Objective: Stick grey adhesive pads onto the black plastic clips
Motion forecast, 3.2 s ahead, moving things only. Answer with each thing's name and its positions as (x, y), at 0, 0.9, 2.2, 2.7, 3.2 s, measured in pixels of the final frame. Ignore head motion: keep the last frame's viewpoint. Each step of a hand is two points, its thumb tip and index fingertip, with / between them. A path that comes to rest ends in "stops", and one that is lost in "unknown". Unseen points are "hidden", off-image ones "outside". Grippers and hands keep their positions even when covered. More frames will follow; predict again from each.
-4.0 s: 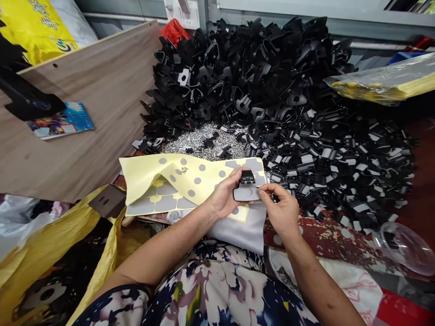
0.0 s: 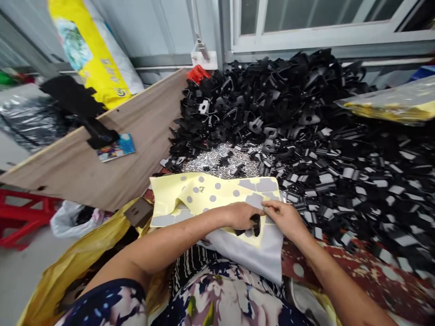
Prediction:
yellow backing sheet with grey dots: (204, 195) (204, 195) (204, 195) (205, 197) (204, 139)
black plastic clip: (253, 224) (238, 200) (232, 203) hidden hidden
grey adhesive pad: (255, 201) (240, 209) (237, 216) hidden hidden
left hand: (252, 224)/(265, 216) (232, 187)/(242, 184) (244, 220)/(239, 195) (171, 196)/(188, 176) (193, 129)/(194, 131)
right hand: (262, 206)/(260, 207) (253, 204)/(251, 206) (247, 208)/(242, 201) (227, 231)/(225, 209) (251, 189)/(248, 188)

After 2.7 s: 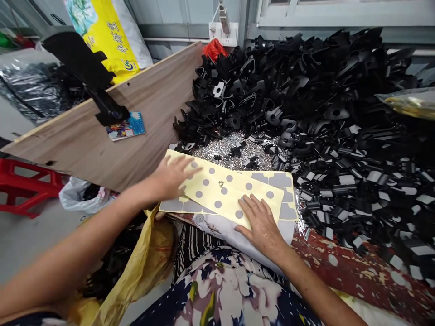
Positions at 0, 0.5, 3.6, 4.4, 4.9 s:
yellow backing sheet with grey dots: (221, 188) (230, 126) outside hidden hidden
yellow sheet of grey pads: (272, 181) (272, 181) (230, 189) (244, 128) (246, 205)
left hand: (183, 183)/(201, 164) (212, 114)/(212, 116) (175, 214)/(200, 197) (198, 89)/(198, 86) (185, 206)/(200, 203)
right hand: (237, 223)/(237, 201) (269, 185)/(265, 183) outside/(341, 324) (308, 146)/(299, 147) (313, 246)/(292, 228)

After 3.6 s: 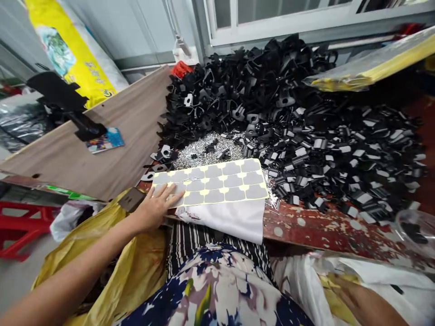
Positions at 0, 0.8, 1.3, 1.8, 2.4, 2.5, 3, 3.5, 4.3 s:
yellow sheet of grey pads: (211, 183) (204, 123) (219, 189) (212, 184) stops
black plastic clip: hidden hidden hidden (253, 124) (222, 169) (221, 172) (233, 178) (225, 175) (225, 175)
grey adhesive pad: hidden hidden (226, 199) (226, 199) (226, 199) (226, 199) (226, 199) (233, 185) (227, 185)
left hand: (158, 211)/(182, 193) (156, 98)/(160, 96) (165, 200)/(179, 196) (227, 200)/(237, 186) (216, 175)/(224, 154) (217, 172)/(224, 163) (238, 179)/(236, 169) (220, 164)/(230, 167) (226, 173)/(229, 168)
right hand: (334, 286)/(326, 284) (256, 127)/(252, 130) (278, 211)/(258, 199) (259, 131)/(252, 122) (222, 158)/(224, 167) (228, 166)/(225, 171) (235, 210)/(231, 211) (243, 179)/(245, 178) (240, 181)/(238, 183)

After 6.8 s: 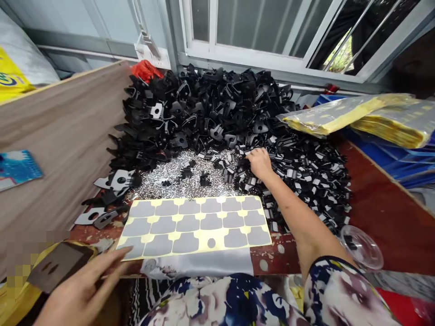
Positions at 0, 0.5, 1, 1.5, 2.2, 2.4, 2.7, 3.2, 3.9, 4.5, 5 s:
black plastic clip: (245, 163) (204, 209) (198, 205) (208, 210) (208, 212) (204, 213) (198, 211) (199, 221) (91, 135) (156, 147) (156, 147)
black plastic clip: hidden hidden hidden hidden hidden hidden hidden hidden hidden (208, 144) (208, 195)
grey adhesive pad: (211, 222) (211, 222) (211, 222) (209, 224) (205, 229) (205, 231) (204, 220) hidden hidden (156, 148) (156, 148)
left hand: (126, 263)/(127, 253) (205, 208)/(197, 191) (200, 206)/(196, 193) (195, 204)/(204, 200) (207, 223)/(202, 204) (206, 220)/(198, 208) (201, 217)/(189, 204) (204, 233)/(192, 213) (94, 159)/(92, 159) (191, 214)/(194, 211) (204, 213)/(197, 194)
right hand: (251, 159)/(244, 161) (214, 226)/(205, 226) (223, 232)/(215, 232) (220, 218)/(220, 212) (213, 220)/(211, 220) (211, 226)/(202, 216) (212, 223)/(226, 197) (203, 220)/(211, 233) (215, 175)/(212, 181) (216, 144)/(212, 138) (216, 198)/(216, 192)

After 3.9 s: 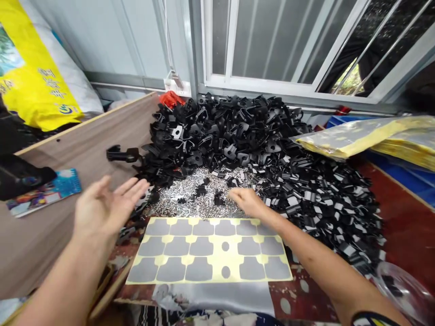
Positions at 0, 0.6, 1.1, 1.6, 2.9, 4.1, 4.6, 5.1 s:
black plastic clip: (123, 155) (175, 164) stops
black plastic clip: hidden (223, 162) (224, 216) (211, 229) (219, 241) (181, 216) hidden hidden
black plastic clip: hidden hidden hidden hidden hidden hidden (207, 217) (216, 237)
grey adhesive pad: (225, 228) (225, 228) (225, 228) (225, 228) (222, 250) (183, 228) hidden hidden
left hand: (130, 179)/(126, 179) (208, 235)/(209, 232) (222, 235)/(213, 214) (215, 229)/(212, 214) (216, 233)/(221, 223) (186, 225)/(182, 201) (212, 229)/(211, 204) (222, 242)/(221, 222)
right hand: (231, 194)/(227, 201) (230, 163)/(226, 157) (233, 220)/(233, 213) (242, 239)/(235, 230) (234, 241)/(232, 236) (235, 210)/(228, 211) (212, 222)/(212, 211) (220, 285)/(212, 264)

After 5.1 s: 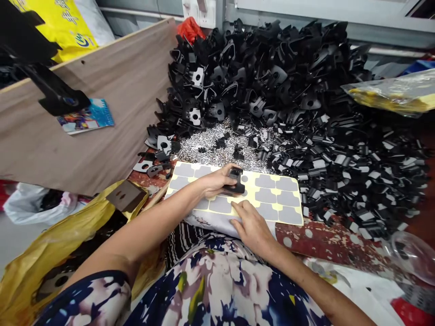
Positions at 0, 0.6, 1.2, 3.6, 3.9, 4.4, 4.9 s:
black plastic clip: hidden hidden hidden (330, 129) (215, 175) (207, 176) (223, 184)
grey adhesive pad: (220, 206) (244, 194) (238, 192) hidden hidden hidden hidden
grey adhesive pad: (224, 189) (224, 189) (224, 189) (224, 189) (224, 189) (222, 189) (233, 194)
left hand: (240, 187)/(240, 172) (236, 172)/(239, 169) (235, 170)/(242, 173) (263, 197)/(260, 185) (221, 163)/(214, 158) (212, 176)/(208, 169) (220, 173)/(227, 170)
right hand: (234, 219)/(228, 204) (257, 193)/(256, 195) (251, 190)/(250, 192) (330, 135)/(331, 125) (232, 195)/(229, 186) (234, 199)/(227, 195) (247, 190)/(245, 191)

